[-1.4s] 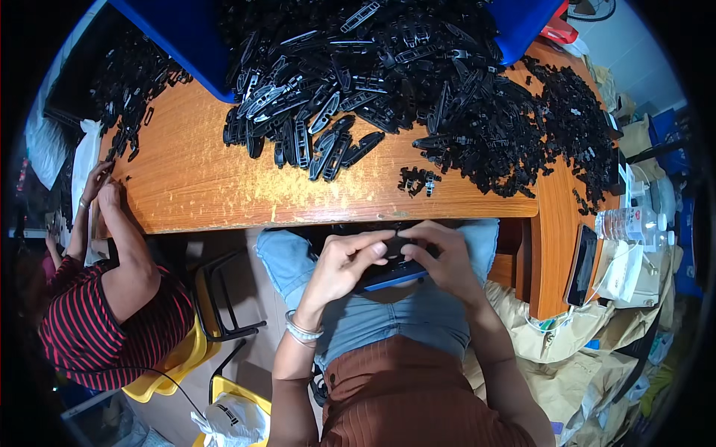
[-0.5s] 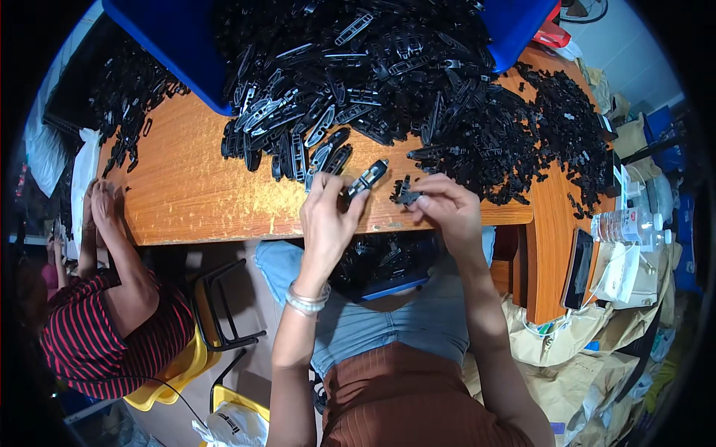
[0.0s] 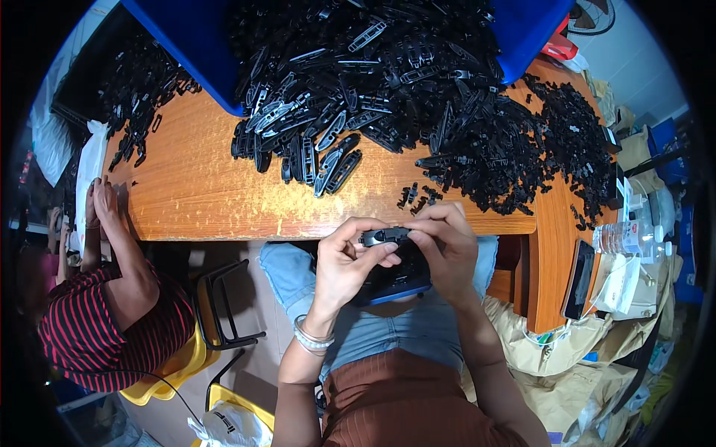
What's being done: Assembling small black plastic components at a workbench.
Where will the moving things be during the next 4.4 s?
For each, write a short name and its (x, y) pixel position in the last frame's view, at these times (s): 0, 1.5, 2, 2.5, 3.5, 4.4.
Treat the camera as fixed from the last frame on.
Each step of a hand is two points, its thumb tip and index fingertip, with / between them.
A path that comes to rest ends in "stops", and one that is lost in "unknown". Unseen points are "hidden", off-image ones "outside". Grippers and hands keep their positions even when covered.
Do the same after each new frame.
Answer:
black oblong plastic shell: (343, 171) (352, 198) (379, 239) (385, 247) hidden hidden
black oblong plastic shell: (327, 173) (341, 176) (340, 177) (340, 177) (354, 182) (393, 225)
left hand: (391, 245)/(387, 227) (358, 212)/(335, 194) (390, 249)/(386, 230) (389, 252)/(388, 236) (351, 193)/(339, 186) (401, 234)/(381, 195)
right hand: (414, 233)/(409, 222) (431, 200)/(431, 198) (410, 231)/(406, 223) (405, 252)/(402, 232) (427, 180)/(425, 172) (417, 220)/(411, 212)

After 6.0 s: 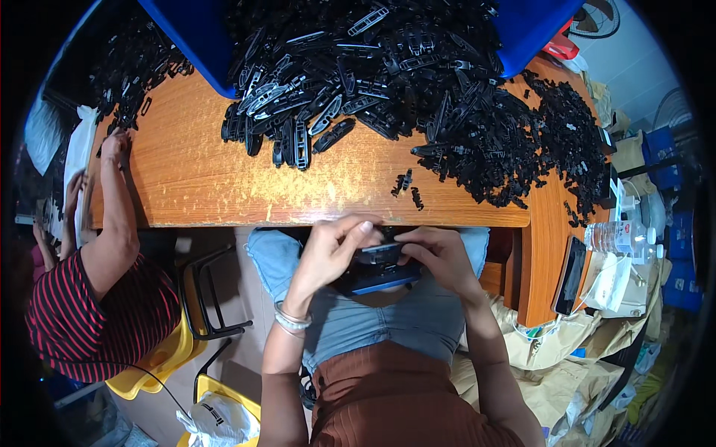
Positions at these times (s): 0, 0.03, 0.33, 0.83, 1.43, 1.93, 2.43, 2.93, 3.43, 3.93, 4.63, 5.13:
black oblong plastic shell: (333, 135) (333, 135) (338, 131) (383, 216) (384, 236) hidden hidden hidden hidden hidden hidden hidden
black oblong plastic shell: (302, 146) (302, 146) (302, 146) (302, 146) (302, 146) (297, 133) (345, 193) (373, 225) (379, 224) hidden hidden hidden
black oblong plastic shell: hidden hidden hidden hidden hidden hidden (308, 144) (308, 144) (308, 144) (308, 144) (371, 212) (380, 232)
small black plastic insert: (416, 198) (416, 198) (418, 196) (419, 212) hidden hidden hidden hidden hidden hidden hidden hidden
small black plastic insert: hidden hidden hidden hidden hidden hidden (408, 180) (408, 180) (408, 180) (408, 180) (398, 208) hidden
left hand: (374, 229)/(378, 215) (366, 219)/(367, 207) (336, 142)/(327, 131) (384, 226)/(383, 207) (384, 243)/(387, 229) (309, 155)/(298, 151) (359, 201)/(342, 175) (384, 235)/(384, 214) (382, 232)/(381, 216) (357, 210)/(355, 197) (371, 226)/(371, 202) (382, 239)/(384, 226)
right hand: (405, 245)/(400, 228) (408, 243)/(404, 228) (421, 200)/(429, 193) (430, 216)/(425, 209) (400, 245)/(399, 225) (402, 188)/(398, 180) (431, 170)/(426, 156) (401, 220)/(404, 217) (400, 227)/(401, 216) (409, 231)/(403, 228) (408, 212)/(401, 199) (400, 237)/(395, 219)

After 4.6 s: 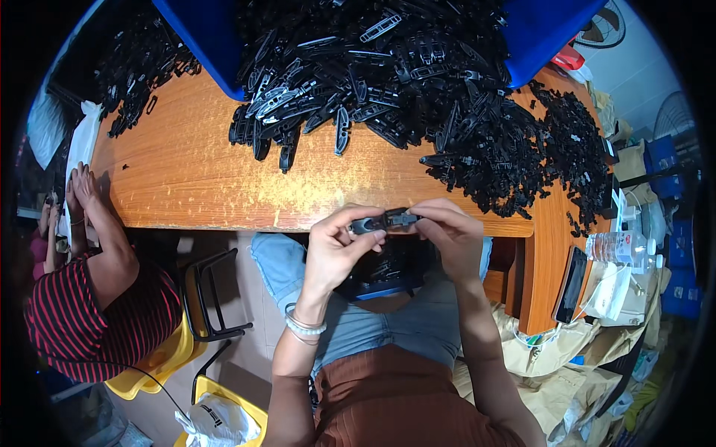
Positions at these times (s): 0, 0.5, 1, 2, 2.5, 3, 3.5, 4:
black oblong plastic shell: (381, 222) (390, 242) hidden hidden hidden hidden hidden hidden
black oblong plastic shell: (342, 131) (342, 131) (346, 130) (388, 226) (381, 236) (382, 238) (387, 245) (385, 248)
left hand: (379, 235)/(380, 211) (390, 249)/(392, 235) (354, 143)/(334, 122) (391, 239)/(392, 218) (392, 245)/(393, 226) (391, 247)/(394, 228) (392, 253)/(396, 234) (389, 252)/(392, 237)
right hand: (417, 222)/(410, 210) (407, 247)/(403, 229) (445, 188)/(448, 182) (410, 233)/(407, 225) (411, 238)/(408, 229) (409, 241)/(405, 227) (408, 244)/(407, 234) (402, 251)/(402, 232)

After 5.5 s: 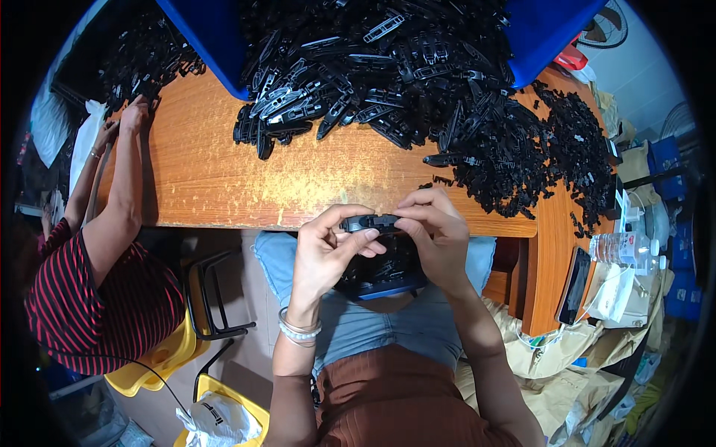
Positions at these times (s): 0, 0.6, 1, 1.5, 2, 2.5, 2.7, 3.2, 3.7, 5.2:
black oblong plastic shell: (373, 223) (381, 239) hidden hidden hidden hidden hidden hidden hidden hidden
black oblong plastic shell: hidden hidden hidden (388, 167) (392, 211) (376, 221) (377, 225) (388, 253) hidden hidden
black oblong plastic shell: hidden hidden hidden hidden (351, 185) (351, 185) (351, 185) (351, 185) (354, 191) (387, 242)
left hand: (370, 232)/(370, 212) (382, 244)/(383, 230) (390, 190)/(394, 186) (375, 172)/(372, 156) (389, 220)/(384, 214) (390, 228)/(384, 211) (388, 231)/(385, 217) (386, 253)/(388, 247) (349, 202)/(339, 193) (388, 250)/(381, 234)
right hand: (400, 221)/(397, 214) (395, 244)/(397, 227) (414, 255)/(409, 244) (442, 197)/(444, 192) (408, 213)/(408, 202) (399, 223)/(396, 213) (403, 231)/(398, 222) (404, 261)/(397, 246) (410, 205)/(406, 196) (409, 247)/(407, 236)

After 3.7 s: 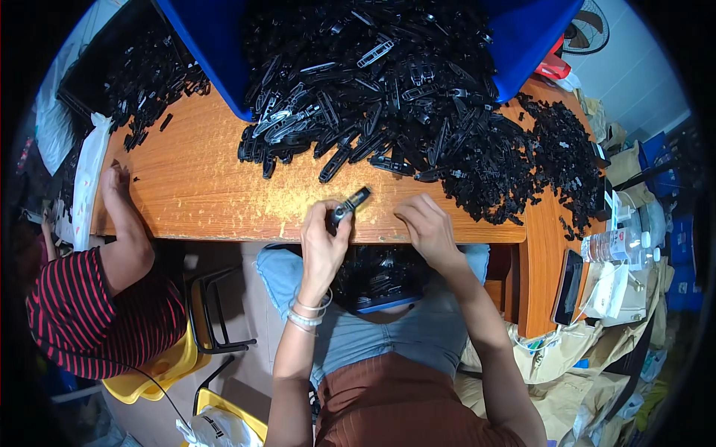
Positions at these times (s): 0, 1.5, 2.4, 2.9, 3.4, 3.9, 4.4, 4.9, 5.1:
black oblong plastic shell: (349, 206) (380, 249) hidden hidden hidden hidden hidden hidden hidden
black oblong plastic shell: hidden hidden hidden (409, 179) (381, 200) (385, 236) (404, 245) (388, 254) (387, 256)
left hand: (345, 217)/(336, 208) (382, 259)/(375, 245) (433, 182)/(434, 162) (397, 193)/(396, 179) (372, 207)/(373, 197) (395, 246)/(392, 226) (396, 251)/(394, 226) (400, 262)/(400, 244) (396, 263)/(399, 248)
right hand: (402, 218)/(397, 210) (402, 256)/(399, 245) (452, 185)/(453, 171) (429, 193)/(429, 178) (442, 194)/(440, 185) (415, 231)/(415, 224) (419, 241)/(417, 226) (413, 256)/(407, 247) (411, 260)/(407, 248)

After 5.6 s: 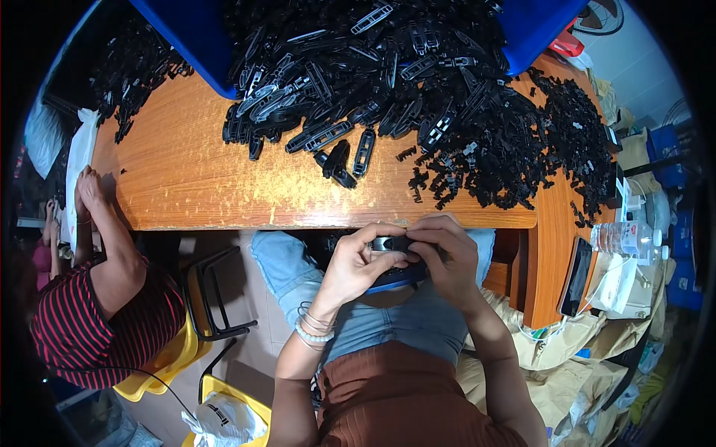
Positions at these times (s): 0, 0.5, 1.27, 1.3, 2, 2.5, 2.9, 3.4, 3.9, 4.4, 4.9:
black oblong plastic shell: (337, 159) (337, 159) (337, 159) (337, 159) (337, 159) (337, 159) (330, 153) (356, 193) (375, 227) (385, 236) hidden
small black plastic insert: hidden hidden hidden hidden hidden hidden hidden (404, 183) (392, 222) hidden hidden
left hand: (399, 253)/(400, 233) (396, 251)/(399, 234) (394, 251)/(394, 233) (394, 251)/(394, 234) (391, 247)/(393, 233) (347, 201)/(341, 196) (321, 157)/(328, 148) (333, 190)/(348, 175) (389, 239)/(383, 212) (390, 246)/(387, 228) (343, 207)/(346, 195)
right hand: (414, 246)/(411, 233) (415, 241)/(413, 234) (402, 248)/(396, 237) (402, 249)/(395, 237) (406, 246)/(400, 225) (409, 230)/(399, 217) (413, 154)/(415, 149) (421, 191)/(419, 184) (404, 228)/(397, 220) (404, 247)/(401, 224) (417, 229)/(409, 222)

